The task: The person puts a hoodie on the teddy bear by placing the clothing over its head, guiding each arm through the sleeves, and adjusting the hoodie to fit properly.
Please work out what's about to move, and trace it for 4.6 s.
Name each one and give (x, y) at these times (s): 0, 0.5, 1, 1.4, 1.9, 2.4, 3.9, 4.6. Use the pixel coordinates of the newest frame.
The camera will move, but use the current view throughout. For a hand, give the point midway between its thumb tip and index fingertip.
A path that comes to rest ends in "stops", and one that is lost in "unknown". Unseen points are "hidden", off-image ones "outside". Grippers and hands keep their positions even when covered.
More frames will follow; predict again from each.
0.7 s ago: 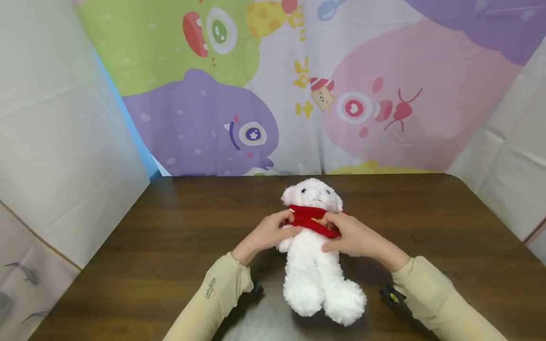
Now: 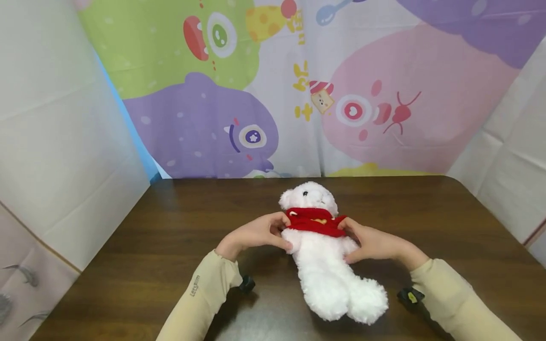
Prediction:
white teddy bear: (321, 248) (308, 227) (308, 226) (302, 219) (301, 215) (302, 219) (313, 237) (323, 246)
small red hoodie: (314, 222) (314, 209) (313, 207) (308, 199) (302, 197) (303, 203) (312, 221) (315, 234)
left hand: (287, 235) (284, 216) (290, 217) (280, 209) (280, 210) (283, 215) (285, 226) (282, 220)
right hand: (333, 241) (329, 229) (328, 217) (325, 215) (323, 224) (319, 222) (331, 240) (301, 225)

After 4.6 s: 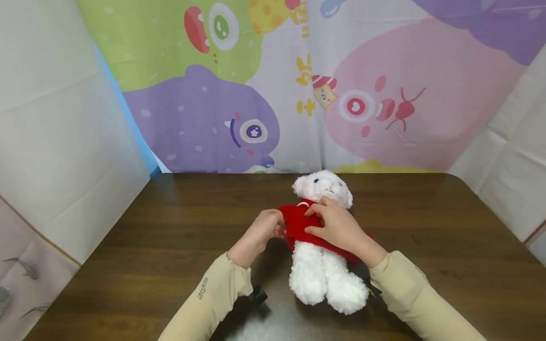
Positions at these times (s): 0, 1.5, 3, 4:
right hand: (302, 222) (305, 222) (293, 220) (298, 232)

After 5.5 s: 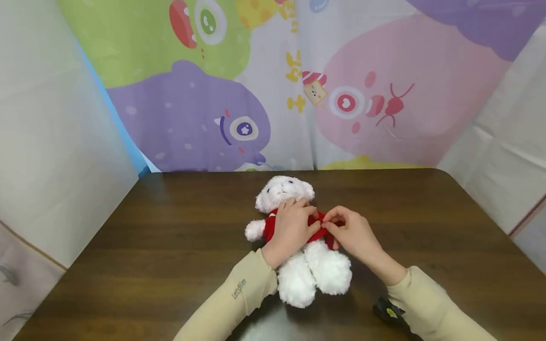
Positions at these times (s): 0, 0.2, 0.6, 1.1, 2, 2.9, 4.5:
small red hoodie: (299, 227) (299, 226) (297, 226) (293, 228) (296, 228) (300, 222) (305, 216)
left hand: (313, 218) (309, 218) (310, 218) (318, 215) (321, 217) (289, 229) (283, 221)

